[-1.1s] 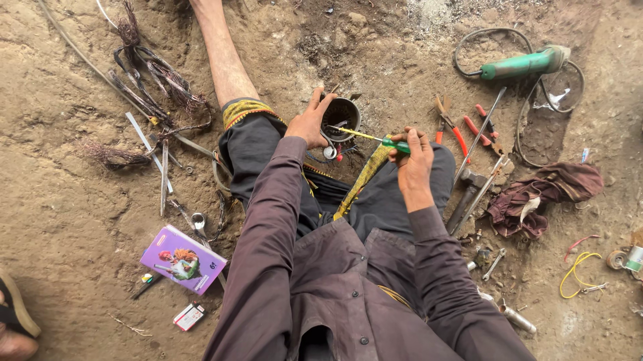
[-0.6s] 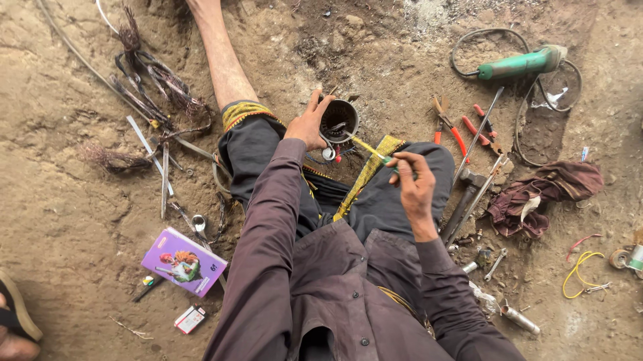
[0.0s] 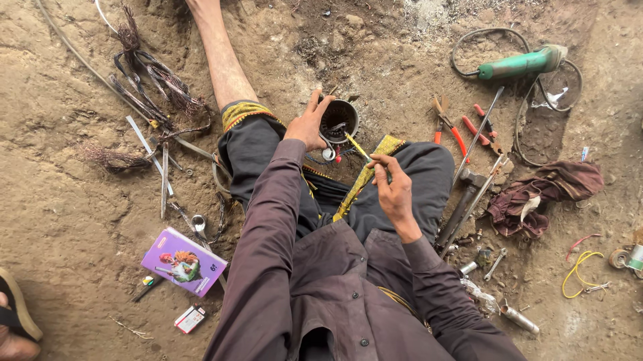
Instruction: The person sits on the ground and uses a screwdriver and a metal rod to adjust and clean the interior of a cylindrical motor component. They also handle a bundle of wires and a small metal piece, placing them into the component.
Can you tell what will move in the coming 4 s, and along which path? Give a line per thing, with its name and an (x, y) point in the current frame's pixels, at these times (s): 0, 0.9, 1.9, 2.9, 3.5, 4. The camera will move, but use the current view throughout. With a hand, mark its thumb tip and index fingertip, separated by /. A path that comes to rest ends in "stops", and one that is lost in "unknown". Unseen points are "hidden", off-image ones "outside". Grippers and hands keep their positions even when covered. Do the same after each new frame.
green-handled screwdriver with yellow shaft: (369, 159) (347, 176) (369, 168) (346, 170) (319, 166) (326, 163)
left hand: (322, 148)/(333, 98) (321, 150)/(333, 100) (320, 147)/(332, 98) (334, 143)/(310, 106) (322, 127)/(321, 86) (311, 159)/(322, 168)
right hand: (376, 167)/(373, 157) (351, 193)/(345, 185) (364, 182)/(361, 179) (347, 182)/(349, 174) (302, 174)/(304, 174) (317, 172)/(324, 166)

